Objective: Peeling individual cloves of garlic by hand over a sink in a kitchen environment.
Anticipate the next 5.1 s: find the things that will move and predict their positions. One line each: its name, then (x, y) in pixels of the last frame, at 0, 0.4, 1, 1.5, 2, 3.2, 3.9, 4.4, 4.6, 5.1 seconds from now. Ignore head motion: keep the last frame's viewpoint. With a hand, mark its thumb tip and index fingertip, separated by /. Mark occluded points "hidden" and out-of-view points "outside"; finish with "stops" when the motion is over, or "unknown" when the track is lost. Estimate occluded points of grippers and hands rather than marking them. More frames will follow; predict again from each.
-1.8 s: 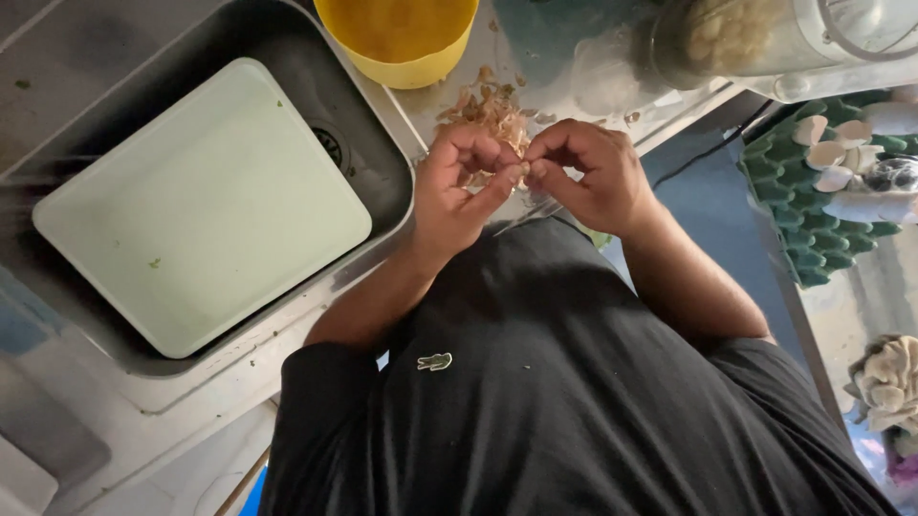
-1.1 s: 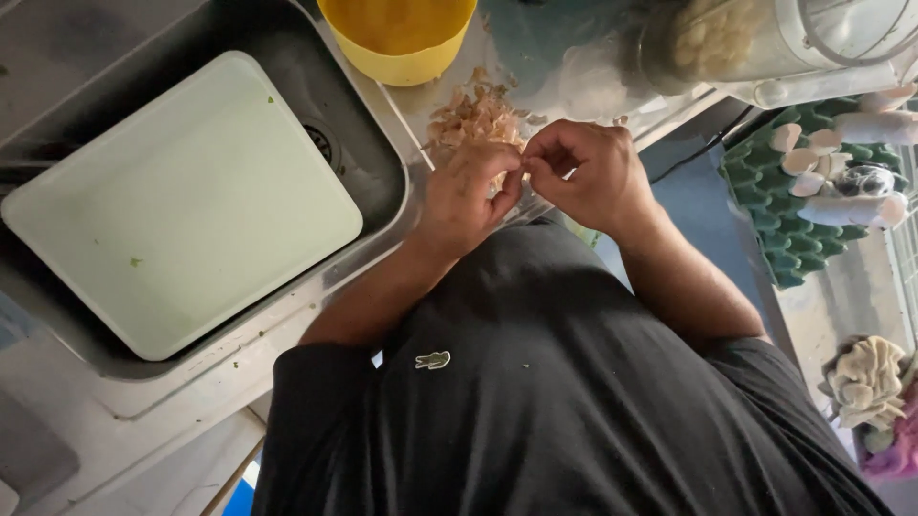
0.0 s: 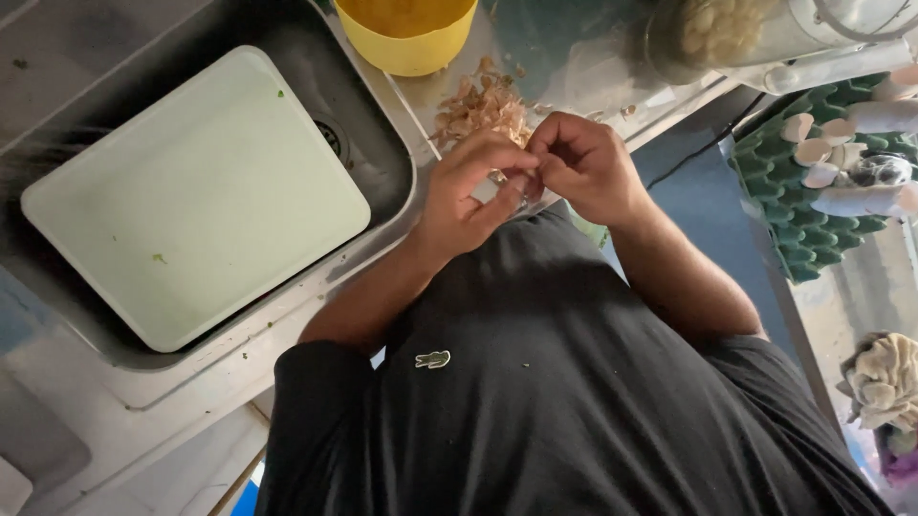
small garlic clove: (535, 163) (519, 174) (514, 163) (521, 165) (523, 172) (523, 191) (515, 176) (514, 171) (505, 161) (487, 148)
left hand: (523, 175)/(537, 153) (503, 169)/(511, 159) (506, 164)/(513, 154) (514, 163)/(515, 156) (518, 167)/(519, 155) (519, 183)/(522, 176) (508, 178)/(507, 163) (514, 178)/(513, 150) (496, 164)/(502, 136) (475, 152)/(476, 143)
right hand: (537, 160)/(531, 165) (536, 165)/(533, 169) (525, 162)/(522, 156) (528, 154)/(525, 163) (530, 169)/(532, 164) (529, 179)/(536, 189) (523, 171)/(527, 164) (543, 156)/(550, 155) (524, 139)/(544, 111) (512, 135)/(520, 128)

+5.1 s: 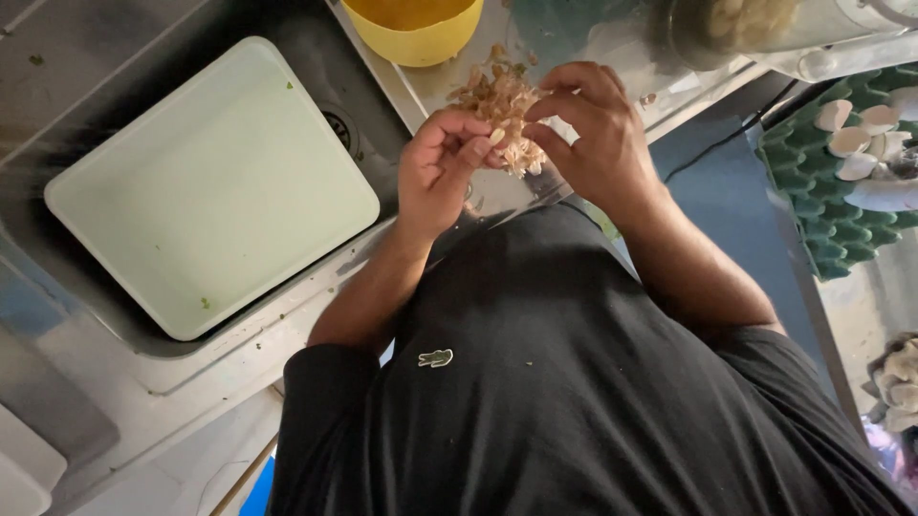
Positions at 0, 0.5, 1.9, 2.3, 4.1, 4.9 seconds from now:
yellow plastic container: (412, 23) (412, 23) (412, 23) (412, 23) outside outside
small garlic clove: (496, 138) (508, 144) (585, 128) hidden hidden hidden
left hand: (483, 141)/(485, 133) (506, 154)/(511, 133) (510, 152)/(505, 127) (446, 112)/(440, 106) (395, 64)/(339, 15) (395, 70)/(345, 22)
right hand: (523, 123)/(532, 115) (512, 136)/(520, 133) (582, 136)/(590, 116) outside outside outside/(381, 13)

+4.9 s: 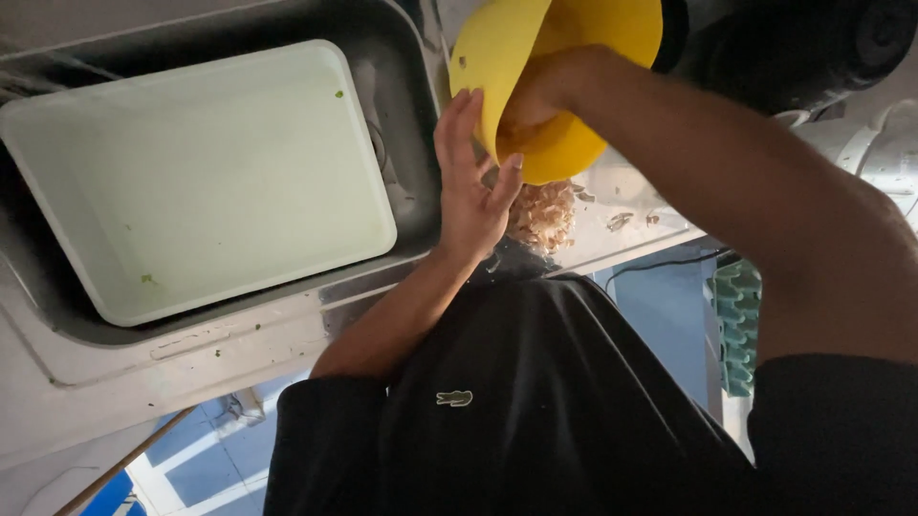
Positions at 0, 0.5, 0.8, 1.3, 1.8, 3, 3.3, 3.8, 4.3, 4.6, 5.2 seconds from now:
yellow plastic container: (554, 79) (552, 73) (552, 71) (551, 69) (562, 65) (580, 90) stops
handful of unpeeled garlic cloves: hidden (541, 137) (551, 133) (585, 116) (571, 112) (623, 173) (634, 182) stops
plump garlic clove: hidden hidden hidden hidden hidden hidden (633, 193) (636, 202) (639, 212) (611, 237) (586, 234)
left hand: (515, 157)/(480, 99) (510, 158)/(469, 106) (516, 154)/(471, 106) (524, 153)/(490, 99) (557, 174)/(502, 117) (542, 221)/(521, 179) (580, 231)/(565, 192) (582, 149)/(577, 151) (630, 230)/(632, 210) (597, 248)/(597, 229) (582, 235)/(574, 212)
right hand: (472, 67)/(477, 83) (493, 143)/(512, 161) (520, 146)/(527, 157) (574, 122)/(570, 127) (586, 126)/(575, 111) (625, 190)/(624, 160) (649, 184)/(649, 163) (643, 196)/(647, 190) (637, 217)/(641, 204) (609, 242)/(608, 228) (567, 249)/(569, 226)

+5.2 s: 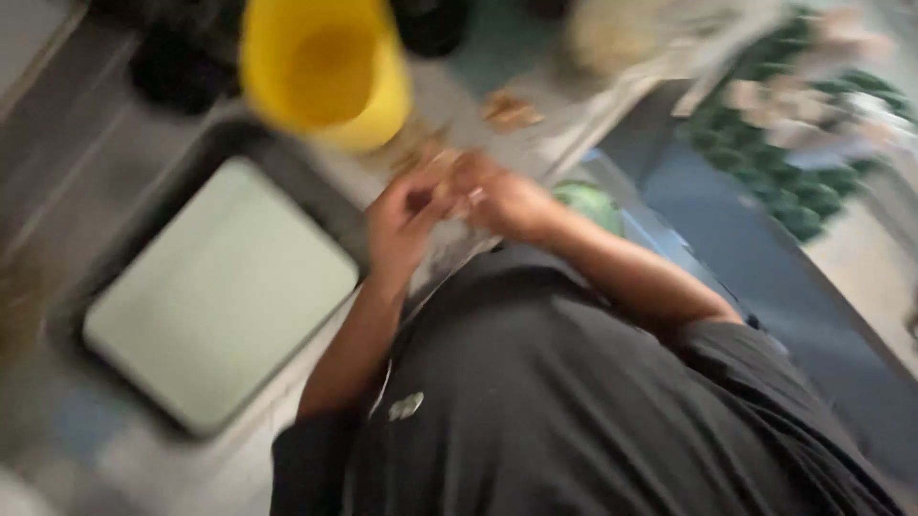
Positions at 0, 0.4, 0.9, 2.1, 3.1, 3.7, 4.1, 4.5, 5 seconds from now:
plump garlic clove: (449, 189) (425, 190) (431, 196) (443, 180) (401, 175) (418, 177) (382, 178) (405, 183) (395, 189)
left hand: (449, 192)/(432, 177) (438, 198)/(418, 173) (443, 202)/(429, 183) (436, 187)/(423, 167) (393, 186)/(383, 168) (423, 188)/(413, 169) (382, 185)/(379, 168) (404, 187)/(399, 175) (387, 196)/(385, 180)
right hand: (453, 209)/(446, 190) (464, 182)/(464, 176) (444, 190)/(448, 190) (461, 183)/(463, 182) (453, 197)/(467, 194) (434, 182)/(438, 174) (445, 192)/(419, 183) (411, 185)/(415, 174) (452, 171)/(430, 165)

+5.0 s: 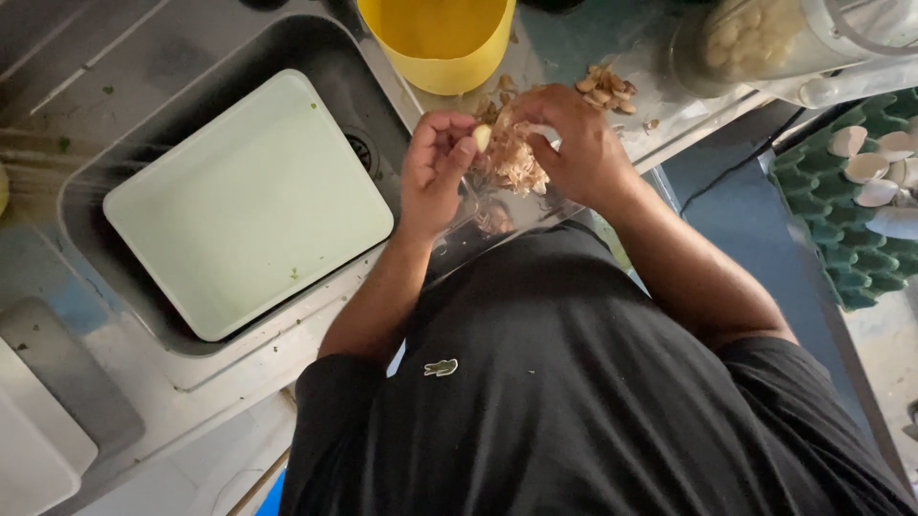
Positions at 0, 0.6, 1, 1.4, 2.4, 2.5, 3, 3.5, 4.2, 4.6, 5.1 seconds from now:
plump garlic clove: (480, 138) (475, 134) (504, 130) (492, 132) hidden hidden hidden hidden hidden hidden hidden
garlic clove: hidden hidden hidden hidden hidden hidden (593, 100) (551, 139) (534, 153) (524, 164) (527, 151)
left hand: (468, 144)/(468, 125) (471, 142)/(463, 125) (507, 143)/(497, 126) (490, 147)/(486, 135) (489, 163)/(485, 155) (487, 162)/(482, 154) (519, 151)/(518, 144) (548, 152)/(541, 127) (534, 164)/(529, 144) (520, 175)/(518, 157) (523, 160)/(514, 142)
right hand: (536, 134)/(516, 122) (514, 148)/(533, 137) (524, 150)/(530, 120) (528, 156)/(524, 140) (650, 84)/(655, 80) (627, 97)/(630, 73) (600, 96)/(606, 93) (555, 144)/(562, 133) (531, 158)/(541, 150) (523, 174)/(531, 162) (519, 152)/(521, 142)

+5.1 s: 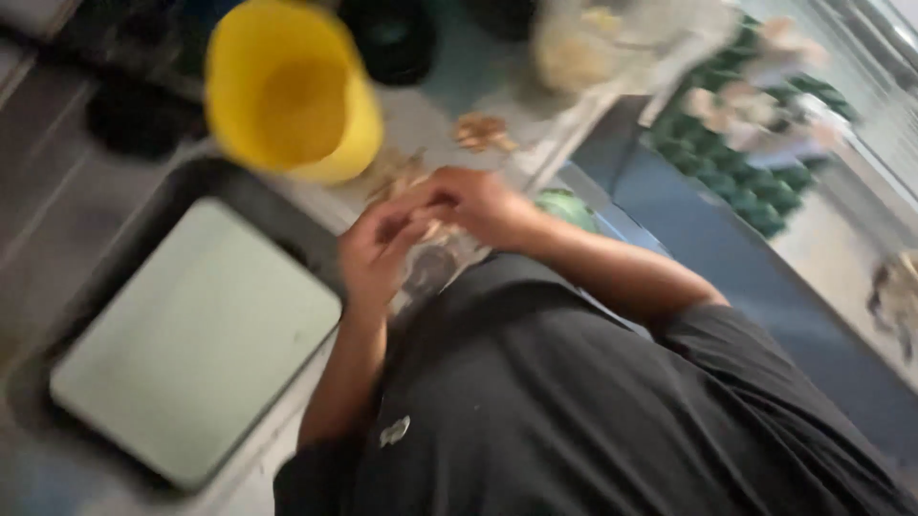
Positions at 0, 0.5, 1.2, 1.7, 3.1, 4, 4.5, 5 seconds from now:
garlic clove: (426, 209) (423, 208) (403, 205) (418, 208) (415, 204) (409, 206) (404, 218) (414, 208)
left hand: (425, 218)/(412, 206) (426, 214)/(413, 201) (400, 212)/(391, 197) (409, 219)/(402, 204) (404, 217)/(406, 204) (419, 212)/(396, 193) (402, 219)/(401, 210) (407, 214)/(402, 202)
right hand: (418, 214)/(419, 204) (435, 209)/(435, 212) (409, 208)/(413, 196) (431, 206)/(431, 206) (423, 200)/(426, 203) (426, 198)/(427, 199) (430, 209)/(432, 210) (428, 208)/(433, 207)

